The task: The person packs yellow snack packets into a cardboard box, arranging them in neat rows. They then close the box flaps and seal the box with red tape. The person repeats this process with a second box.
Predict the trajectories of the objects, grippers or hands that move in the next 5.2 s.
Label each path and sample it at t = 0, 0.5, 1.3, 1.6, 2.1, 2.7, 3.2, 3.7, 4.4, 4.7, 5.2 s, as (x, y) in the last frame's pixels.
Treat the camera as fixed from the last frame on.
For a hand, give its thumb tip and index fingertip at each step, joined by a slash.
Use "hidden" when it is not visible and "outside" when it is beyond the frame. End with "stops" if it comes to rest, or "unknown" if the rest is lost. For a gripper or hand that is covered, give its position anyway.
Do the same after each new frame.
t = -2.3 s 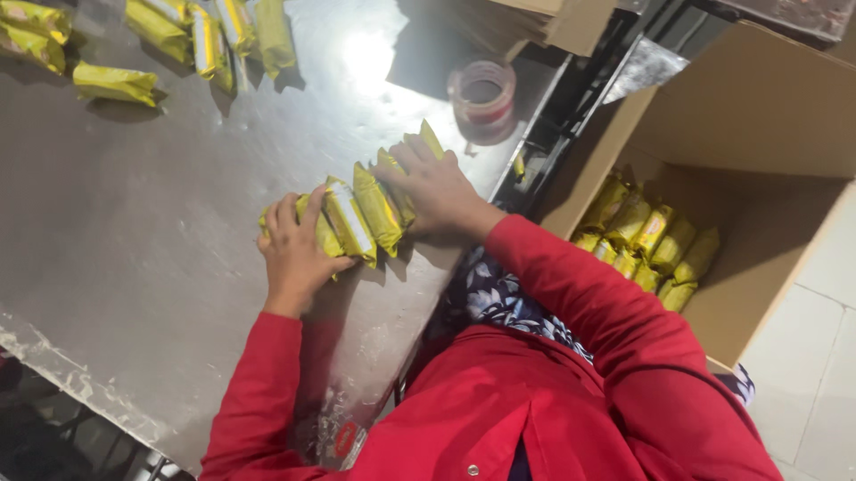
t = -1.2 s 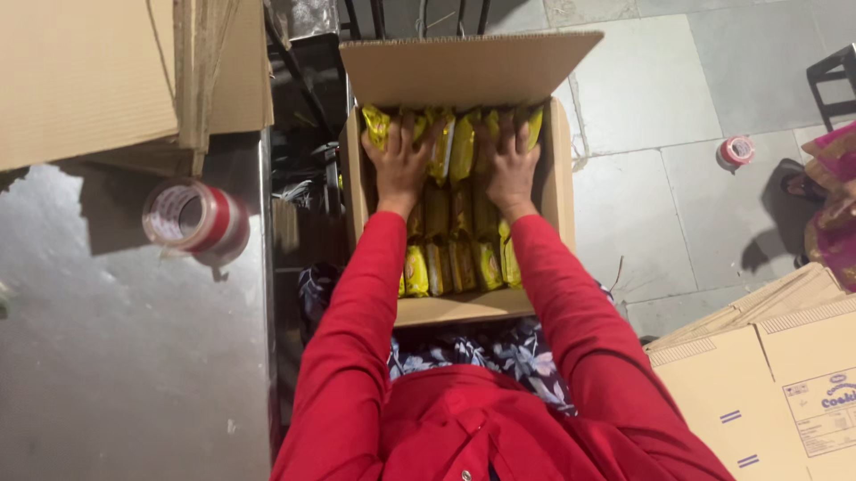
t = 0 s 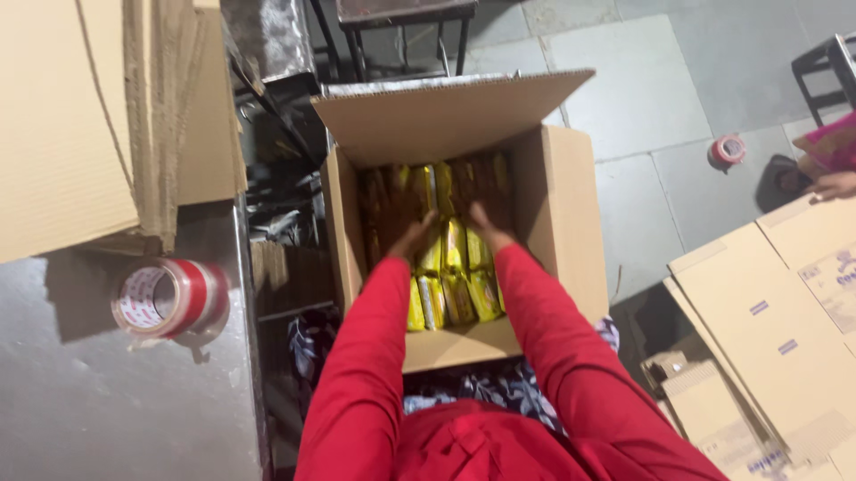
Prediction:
row of yellow snack packets: (435, 190) (439, 200) (432, 203) (437, 213) (437, 213) hidden hidden hidden hidden hidden hidden
flat cardboard divider sheet: (60, 123) (60, 123) (60, 123) (60, 123) (59, 99) (490, 309) (459, 258) (450, 252) (436, 260) (435, 252) (448, 262)
left hand: (437, 214)/(416, 169) (441, 223)/(421, 181) (437, 238)/(415, 198) (418, 217)/(413, 185) (164, 215)/(157, 179) (490, 469)/(506, 433) (439, 394)/(440, 349) (438, 404)/(442, 352) (437, 409)/(441, 356) (436, 411)/(443, 360) (305, 342)/(285, 301)
right hand: (452, 198)/(456, 166) (454, 201)/(457, 170) (448, 225)/(473, 187) (457, 230)/(487, 201) (475, 309)/(478, 283) (558, 344)/(607, 273) (512, 264)/(549, 213) (517, 256)/(500, 227) (458, 297)/(430, 223) (450, 294)/(426, 232) (430, 291)/(424, 252)

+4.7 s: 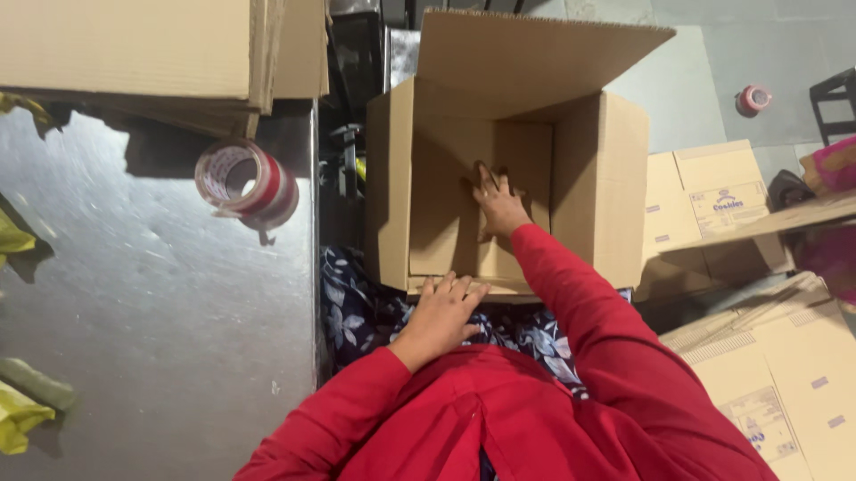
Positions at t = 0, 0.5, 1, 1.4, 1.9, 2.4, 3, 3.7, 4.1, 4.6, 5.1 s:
flat cardboard divider sheet: (479, 198) (488, 212) stops
bunch of three yellow snack packets: hidden outside outside (1, 215) (164, 319) (167, 312) (168, 280) (162, 249) (165, 271) (189, 285) (187, 292)
yellow snack packet: hidden outside outside outside outside outside (170, 320) (170, 320) (170, 320) (170, 320) (182, 330)
pair of yellow snack packets: hidden hidden hidden hidden outside outside outside outside outside (22, 394) (14, 429)
left hand: (475, 330)/(485, 283) (378, 234)/(369, 190) outside (56, 208)/(22, 199) (213, 316)/(188, 302) (70, 342)/(28, 333) (34, 258)/outside outside outside (149, 349)/(117, 315) (206, 391)/(127, 321)
right hand: (485, 243)/(468, 184) (468, 239)/(465, 203) (450, 252)/(447, 242) (393, 250)/(384, 233) (232, 276)/(219, 244) (195, 385)/(158, 345) (198, 349)/(165, 297) (196, 337)/(169, 286) (196, 350)/(165, 298) (203, 359)/(174, 304) (233, 349)/(169, 293)

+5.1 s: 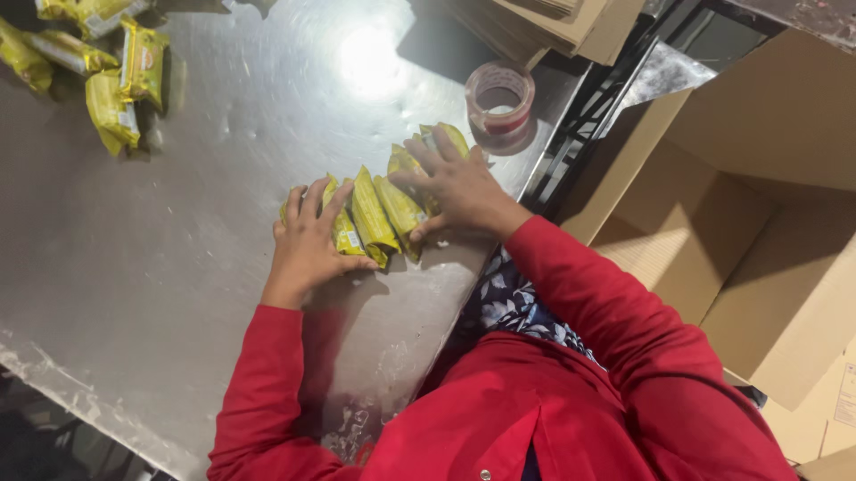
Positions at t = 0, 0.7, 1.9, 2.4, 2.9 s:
bunch of three yellow snack packets: (428, 180) (426, 180) (805, 231) (686, 259) (669, 259)
yellow snack packet: (372, 214) (371, 214) (698, 200) (630, 237) (618, 236)
pair of yellow snack packets: (325, 220) (326, 214) (767, 189) (676, 238) (672, 256)
left hand: (375, 272)/(347, 185) (381, 267)/(345, 188) (657, 245)/(725, 168) (619, 265)/(637, 205) (611, 257)/(640, 208)
right hand: (417, 247)/(392, 177) (432, 245)/(385, 163) (722, 275)/(792, 199) (650, 292)/(681, 234) (646, 259)/(661, 228)

